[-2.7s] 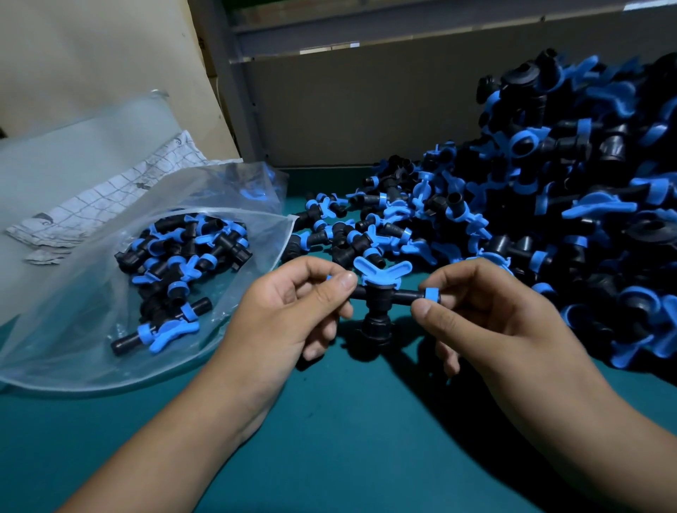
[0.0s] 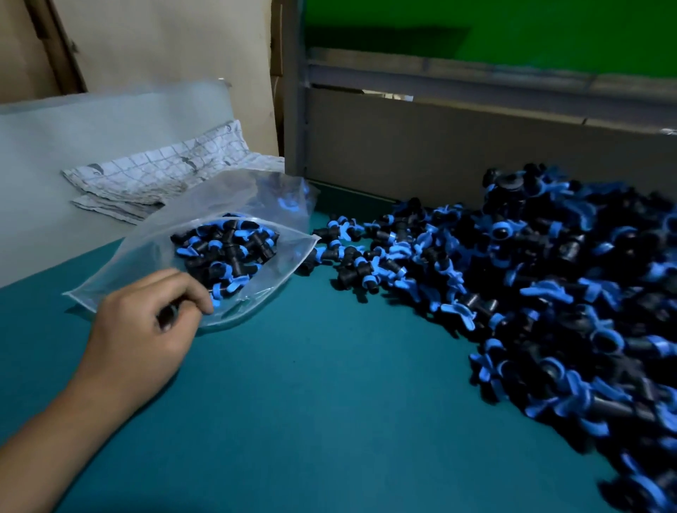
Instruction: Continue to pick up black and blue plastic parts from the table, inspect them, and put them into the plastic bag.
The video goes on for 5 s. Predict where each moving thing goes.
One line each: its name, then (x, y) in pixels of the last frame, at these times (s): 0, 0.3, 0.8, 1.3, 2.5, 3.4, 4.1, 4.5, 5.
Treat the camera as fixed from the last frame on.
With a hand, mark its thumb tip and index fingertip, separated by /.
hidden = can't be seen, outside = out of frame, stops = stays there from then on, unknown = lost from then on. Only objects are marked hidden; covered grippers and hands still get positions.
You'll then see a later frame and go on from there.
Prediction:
black and blue plastic valve: (357, 275) (357, 275) (364, 298) (372, 323) (360, 306) (370, 310) (207, 252) stops
black and blue plastic valve: hidden hidden hidden hidden hidden hidden (371, 313) (364, 325) (357, 316)

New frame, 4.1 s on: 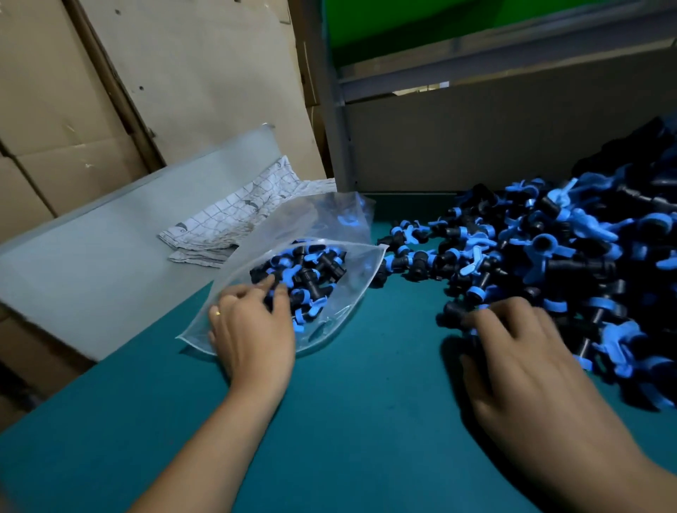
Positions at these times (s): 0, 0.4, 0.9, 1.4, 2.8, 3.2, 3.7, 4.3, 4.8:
black and blue plastic valve: (461, 316) (457, 330) (447, 321) (446, 302) (314, 280) (317, 253) hidden hidden hidden
black and blue plastic valve: (559, 262) (559, 262) (559, 262) (559, 262) (559, 262) (559, 262) (535, 263) (475, 300) (454, 317)
left hand: (276, 279)/(269, 272) (411, 329)/(447, 303) (444, 327)/(437, 280) (424, 315)/(421, 277) (286, 270)/(289, 277) (313, 259)/(313, 247) (333, 311)/(349, 310) (429, 318)/(431, 308) (444, 332)/(449, 303)
right hand: (470, 371)/(472, 350) (476, 358)/(474, 335) (464, 337)/(471, 328) (479, 308)/(481, 311) (474, 302)/(465, 343) (474, 307)/(466, 338) (519, 341)/(510, 250) (463, 321)/(466, 276) (444, 330)/(434, 302)

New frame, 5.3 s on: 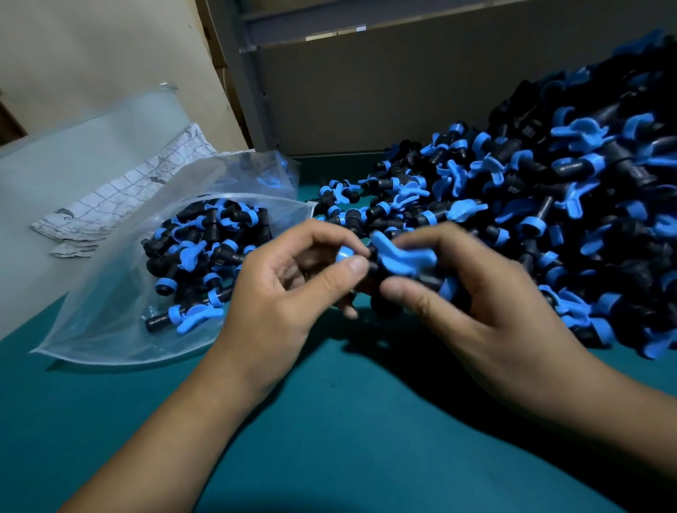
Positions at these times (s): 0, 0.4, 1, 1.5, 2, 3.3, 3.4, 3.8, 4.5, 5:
black and blue plastic valve: (396, 271) (376, 254) (387, 251) (210, 248) (226, 218) hidden hidden hidden hidden hidden
black and blue plastic valve: hidden hidden hidden hidden hidden (384, 262) (384, 267) (373, 258) (333, 266) (187, 225)
left hand: (359, 265)/(361, 259) (338, 242)/(341, 251) (336, 231)/(332, 280) (155, 230)/(164, 246) (222, 246)/(226, 227) (375, 268)/(380, 256) (377, 265)/(379, 261) (349, 254)/(354, 252) (299, 229)/(310, 239) (166, 230)/(168, 230)
right hand: (391, 277)/(390, 256) (414, 251)/(418, 259) (430, 231)/(450, 291) (391, 305)/(386, 296) (409, 305)/(419, 229) (402, 265)/(433, 220) (399, 266)/(406, 243) (415, 252)/(422, 257) (402, 261)/(412, 280) (403, 269)/(415, 243)

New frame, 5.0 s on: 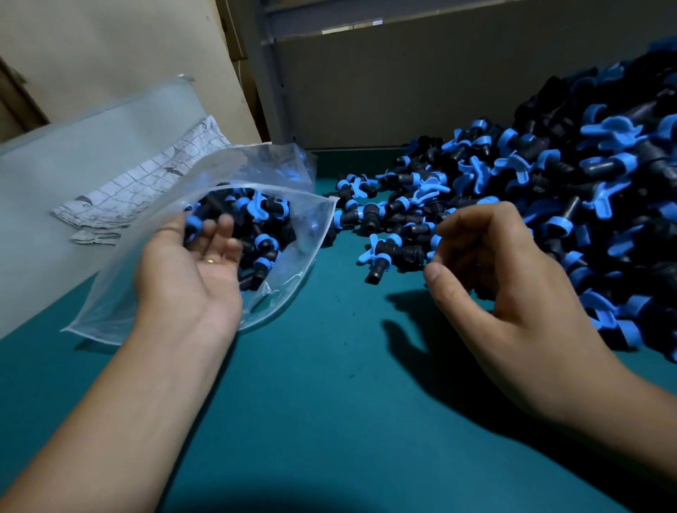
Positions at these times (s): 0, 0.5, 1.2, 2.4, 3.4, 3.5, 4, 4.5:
black and blue plastic valve: hidden hidden (422, 288) (380, 319) (405, 252) (411, 252) (404, 247) (383, 382)
left hand: (191, 218)/(194, 218) (274, 229)/(269, 197) (354, 257)/(370, 266) (356, 263)/(381, 267) (375, 223)/(364, 238) (380, 221)/(361, 240) (370, 266)/(361, 241) (343, 229)/(362, 248)
right hand: (429, 263)/(442, 237) (427, 294)/(447, 259) (424, 303)/(423, 293) (386, 334)/(392, 307) (435, 245)/(440, 258) (451, 233)/(451, 260) (434, 261)/(456, 210) (422, 285)/(414, 270)

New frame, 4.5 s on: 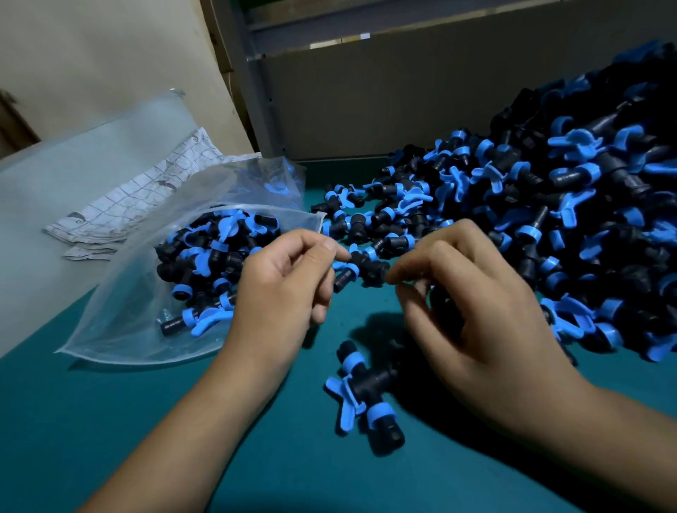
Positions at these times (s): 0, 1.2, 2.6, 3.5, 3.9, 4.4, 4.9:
black and blue plastic valve: (366, 391) (331, 256) hidden hidden hidden hidden hidden
black and blue plastic valve: (361, 265) (361, 265) (361, 265) (357, 276) (368, 281) (378, 262) (326, 284)
left hand: (327, 243)/(345, 261) (319, 223)/(320, 239) (328, 266)/(349, 273) (368, 307)/(352, 292) (337, 253)/(344, 270) (349, 236)/(349, 246) (308, 280)/(324, 252)
right hand: (401, 296)/(393, 282) (396, 285)/(402, 286) (379, 320)/(408, 314) (385, 314)/(408, 315) (382, 309)/(403, 275) (402, 272)/(405, 274) (419, 278)/(412, 264)

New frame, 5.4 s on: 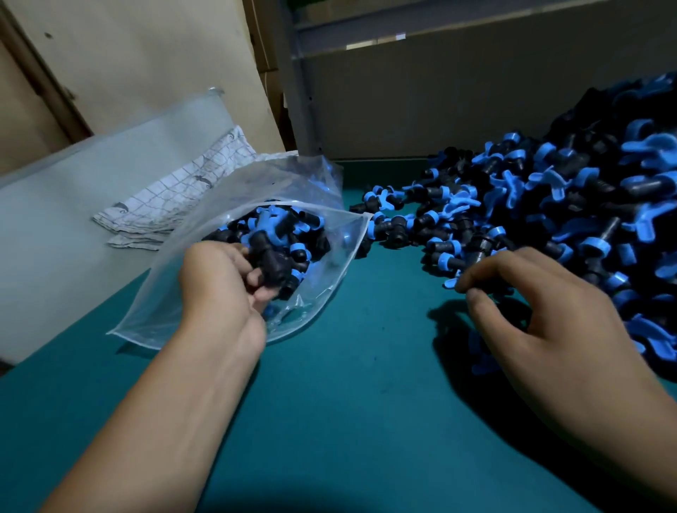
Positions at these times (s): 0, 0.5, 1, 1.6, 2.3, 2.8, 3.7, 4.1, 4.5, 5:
black and blue plastic valve: (269, 245) (252, 227) hidden hidden hidden hidden hidden hidden hidden hidden
black and blue plastic valve: hidden hidden (443, 297) (429, 312) (421, 271) (419, 272) (240, 239) (257, 222) hidden hidden
black and blue plastic valve: hidden hidden hidden hidden (488, 344) (488, 344) (488, 344) (488, 344) (488, 344) (484, 330)
left hand: (250, 273)/(238, 253) (253, 246)/(251, 220) (417, 306)/(451, 296) (431, 309)/(421, 270) (384, 226)/(366, 278) (380, 263)/(392, 254) (208, 240)/(202, 246) (246, 218)/(259, 209) (297, 241)/(270, 206) (447, 326)/(449, 311)
right hand: (470, 295)/(462, 294) (462, 303)/(456, 298) (450, 313)/(449, 293) (438, 323)/(475, 308) (463, 279)/(476, 288) (470, 312)/(474, 282) (442, 316)/(449, 327) (442, 322)/(449, 327) (446, 329)/(487, 342) (446, 307)/(472, 273)

